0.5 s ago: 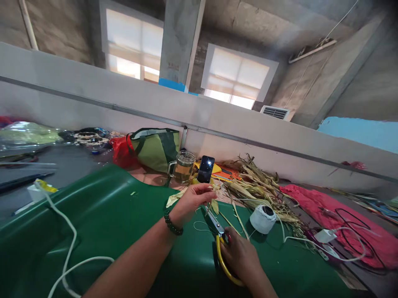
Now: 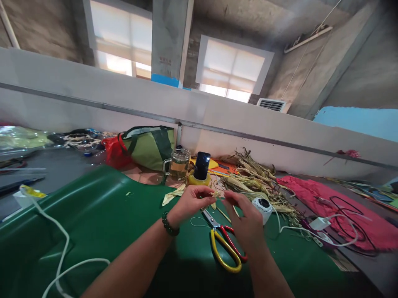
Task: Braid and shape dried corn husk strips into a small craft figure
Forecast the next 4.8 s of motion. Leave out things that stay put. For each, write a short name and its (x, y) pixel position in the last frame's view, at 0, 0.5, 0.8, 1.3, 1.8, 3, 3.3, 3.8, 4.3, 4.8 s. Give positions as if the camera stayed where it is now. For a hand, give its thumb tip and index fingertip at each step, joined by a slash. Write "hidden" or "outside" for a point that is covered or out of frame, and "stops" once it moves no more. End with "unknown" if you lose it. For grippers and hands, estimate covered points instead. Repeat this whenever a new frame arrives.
small braided corn husk piece: (220, 195) (216, 205) (214, 206) (221, 199) (223, 200) (218, 206) (217, 205) (219, 206) (228, 204) (228, 203)
left hand: (220, 201)/(215, 198) (220, 201)/(219, 202) (217, 200)/(216, 203) (222, 207)/(218, 214) (222, 210)/(222, 212) (219, 201)/(218, 205) (219, 201)/(220, 201) (220, 202)/(221, 201) (226, 212)/(221, 219) (224, 221)/(220, 218)
right hand: (225, 200)/(223, 195) (219, 198)/(218, 206) (215, 200)/(215, 204) (226, 194)/(226, 198) (229, 196)/(228, 201) (223, 202)/(222, 206) (223, 203)/(222, 206) (225, 202)/(223, 206) (235, 200)/(235, 202) (235, 200)/(234, 203)

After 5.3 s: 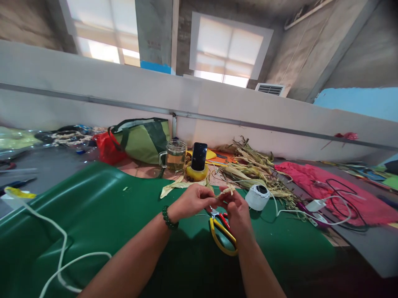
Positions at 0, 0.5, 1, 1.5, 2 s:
left hand: (223, 203)/(216, 208) (223, 204)/(218, 210) (219, 203)/(214, 206) (215, 196)/(215, 198) (201, 195)/(205, 192)
right hand: (224, 199)/(220, 191) (228, 191)/(226, 192) (220, 194)/(219, 193) (199, 211)/(196, 196) (192, 204)/(194, 191)

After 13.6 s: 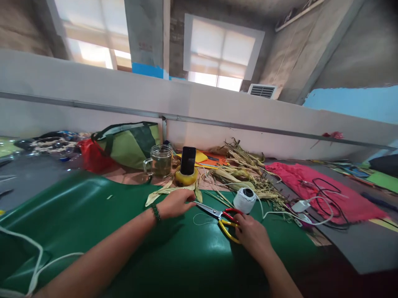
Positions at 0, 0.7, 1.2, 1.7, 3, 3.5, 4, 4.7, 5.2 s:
scissors with red and yellow handles: (219, 215) (230, 208) stops
long pale corn husk: (167, 191) (167, 191) (167, 191) hidden (188, 190) (197, 190) (206, 196) (184, 179) (183, 180)
short pale corn husk: (198, 195) (198, 195) (203, 186) (207, 179) (204, 184) (198, 181) stops
left hand: (195, 203)/(194, 203) (193, 210)/(194, 213) (172, 186)/(174, 187) unknown
right hand: (239, 227)/(233, 223) (248, 219)/(248, 222) (228, 192)/(226, 192) (212, 181)/(212, 187) (197, 185)/(199, 186) (209, 173)/(211, 180) (215, 172)/(217, 179) (189, 191)/(192, 195) (189, 193)/(192, 197)

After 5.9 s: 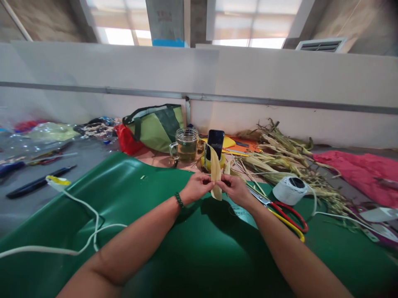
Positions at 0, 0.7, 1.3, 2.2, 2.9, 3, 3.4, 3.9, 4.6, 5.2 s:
long pale corn husk: (216, 172) (215, 173) (219, 169) (213, 171) (204, 171) (205, 173) (193, 191) (200, 176) (190, 174) (204, 175)
short pale corn husk: (228, 168) (228, 168) (228, 168) (228, 168) (228, 168) (228, 168) (228, 168) (228, 168) (226, 170) (215, 192)
left hand: (217, 184)/(213, 190) (220, 186)/(213, 191) (204, 181)/(204, 183) (218, 183)/(218, 186) (213, 171)/(213, 176) (211, 167)/(210, 174) (186, 153)/(186, 159) (211, 167)/(213, 176) (203, 163)/(202, 168) (223, 189)/(213, 189)
right hand: (216, 182)/(217, 187) (214, 183)/(217, 189) (229, 183)/(229, 189) (213, 181)/(219, 186) (212, 186)/(215, 191) (209, 189)/(214, 192) (194, 209)/(201, 210) (199, 197)/(205, 200) (228, 176)/(220, 176) (222, 171)/(227, 180)

